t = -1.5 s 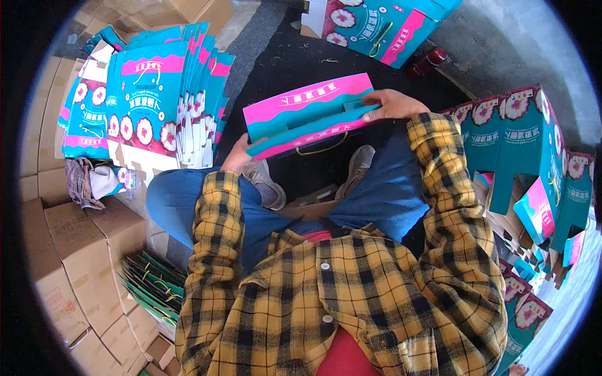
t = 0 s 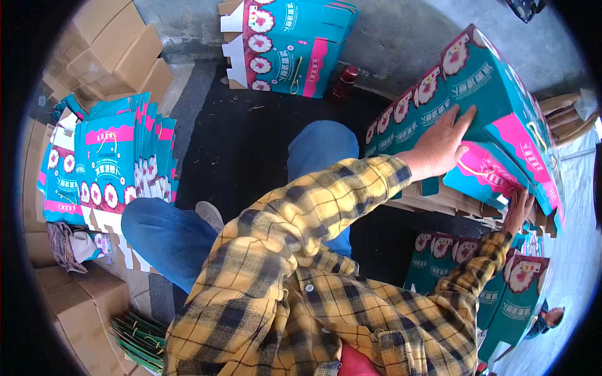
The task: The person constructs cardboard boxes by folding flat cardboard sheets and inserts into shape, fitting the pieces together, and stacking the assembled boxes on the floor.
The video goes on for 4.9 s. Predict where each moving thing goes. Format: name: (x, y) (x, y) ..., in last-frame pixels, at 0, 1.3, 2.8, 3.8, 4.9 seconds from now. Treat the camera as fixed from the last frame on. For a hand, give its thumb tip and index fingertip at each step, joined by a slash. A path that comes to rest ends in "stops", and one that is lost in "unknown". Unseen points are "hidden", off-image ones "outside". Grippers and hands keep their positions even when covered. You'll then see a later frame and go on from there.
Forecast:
teal and pink gift box: (499, 122) (484, 93) stops
teal and pink gift box: (108, 169) (108, 169) (117, 174) (224, 97) (227, 120)
left hand: (466, 146)/(469, 102) (217, 184)/(213, 172) (142, 111)/(134, 100) (186, 168)/(183, 139) (198, 182)/(182, 153)
right hand: (528, 188)/(530, 182) (339, 217)/(349, 194) (125, 131)/(127, 137) (281, 12)/(270, 18) (243, 69)/(245, 75)

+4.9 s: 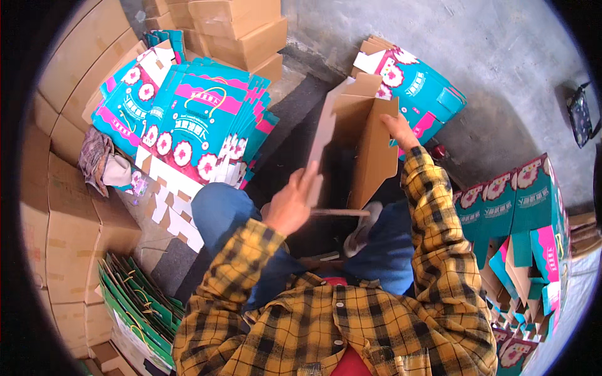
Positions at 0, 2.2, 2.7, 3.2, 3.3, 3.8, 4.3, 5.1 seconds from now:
teal and pink gift box: (353, 150) (357, 154) (354, 161) (346, 152) (349, 152) (341, 156) (321, 151) (313, 150)
left hand: (309, 190)/(310, 158) (334, 213)/(343, 182) (334, 215)/(338, 189) (342, 204)/(344, 187) (360, 210)/(356, 188) (331, 210)/(335, 190) (290, 178)/(279, 164) (311, 185)/(300, 166)
right hand: (378, 115)/(375, 119) (357, 123)/(362, 98) (360, 121)/(364, 104) (363, 120)/(364, 105) (366, 121)/(367, 107) (394, 112)/(391, 110) (368, 118)/(358, 128) (346, 166)/(340, 149)

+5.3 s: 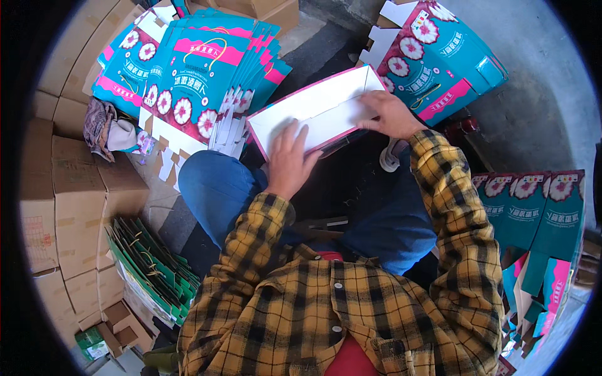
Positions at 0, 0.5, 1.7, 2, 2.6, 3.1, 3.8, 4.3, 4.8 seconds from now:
teal and pink gift box: (317, 113) (324, 129) (346, 121) (348, 141) (349, 142) (346, 144) (341, 146) (341, 147) (347, 147)
left hand: (312, 146)/(299, 122) (242, 113)/(261, 126) (272, 125)/(281, 126) (288, 128)/(287, 137) (305, 142)/(297, 147) (287, 143)/(283, 151) (267, 128)/(275, 132) (308, 166)/(293, 139) (307, 169)/(301, 141)
right hand: (361, 116)/(361, 96) (396, 88)/(386, 102) (405, 111)/(398, 108) (391, 115)/(391, 116) (401, 95)/(399, 111) (389, 129)/(393, 110) (381, 143)/(376, 109) (381, 142)/(376, 109) (407, 122)/(417, 113)

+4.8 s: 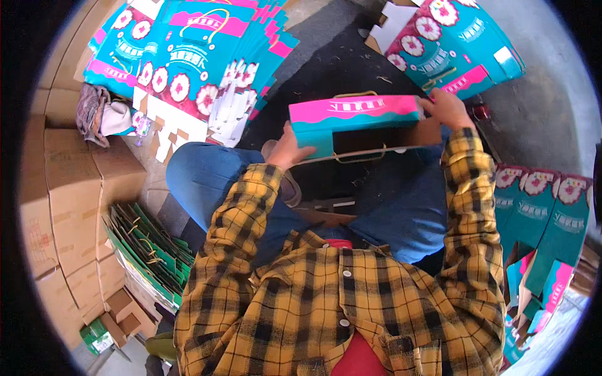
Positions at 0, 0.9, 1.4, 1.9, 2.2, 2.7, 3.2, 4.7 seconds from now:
teal and pink gift box: (566, 226) (566, 226) (566, 226) (566, 226) (566, 226) (566, 226) (550, 279) (547, 287)
teal and pink gift box: (357, 125) (358, 127) (349, 126) (357, 127) (375, 129) stops
stack of assembled teal boxes: (522, 211) (522, 211) (522, 211) (522, 211) (522, 211) (522, 211) (498, 230) (490, 249)
left hand: (314, 147)/(307, 118) (292, 119)/(300, 127) (310, 131)/(304, 131) (308, 120)/(300, 112) (320, 96)/(287, 76) (426, 172)/(441, 136) (461, 233)/(471, 218) (463, 248)/(471, 236)
right hand: (420, 103)/(430, 95) (394, 120)/(411, 101) (388, 116)/(397, 114) (397, 102)/(411, 91) (501, 124)/(500, 117) (460, 133)/(453, 134) (459, 167)/(456, 169) (454, 193)/(455, 197)

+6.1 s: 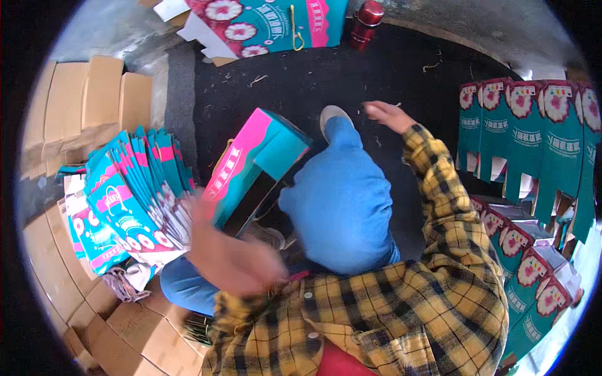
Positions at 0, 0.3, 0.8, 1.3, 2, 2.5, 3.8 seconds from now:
teal and pink gift box: (252, 169) (256, 174) (235, 82) (488, 107) (438, 130) (443, 126) (422, 164)
left hand: (271, 223)/(234, 198) (205, 205)/(210, 196) (99, 191)/(87, 172) (493, 138)/(488, 90) (412, 162)/(397, 155) (415, 171)/(403, 144) (337, 237)/(336, 218)
right hand: (386, 109)/(380, 106) (296, 142)/(302, 128) (380, 24)/outside (519, 153)/(514, 142) (478, 165)/(484, 158) (463, 158)/(471, 159) (361, 226)/(358, 202)

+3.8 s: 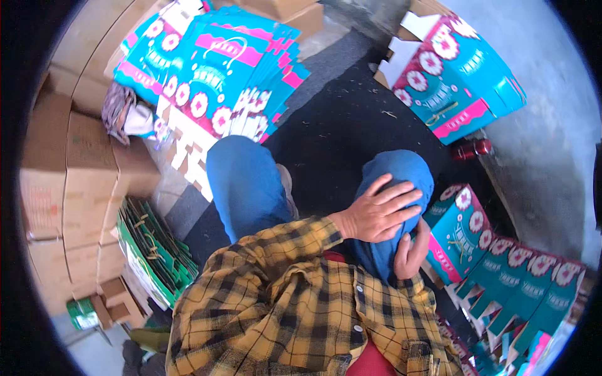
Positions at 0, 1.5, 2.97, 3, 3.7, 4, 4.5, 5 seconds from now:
teal and pink gift box: (207, 80) (202, 85) (347, 107) (348, 108) (379, 106) (377, 113) (384, 118) (376, 120)
left hand: (399, 223)/(417, 207) (267, 38)/(258, 32) (341, 115)/(341, 101) (340, 115)/(340, 100) (334, 143)/(346, 115) (343, 166)/(355, 126) (339, 173)/(348, 150) (369, 175)/(377, 153)
right hand: (407, 232)/(417, 215) (262, 28)/(267, 31) (360, 90)/(377, 78) (363, 92)/(378, 78) (423, 82)/(426, 77) (423, 82)/(430, 68) (419, 95)/(429, 84) (415, 92)/(408, 82)

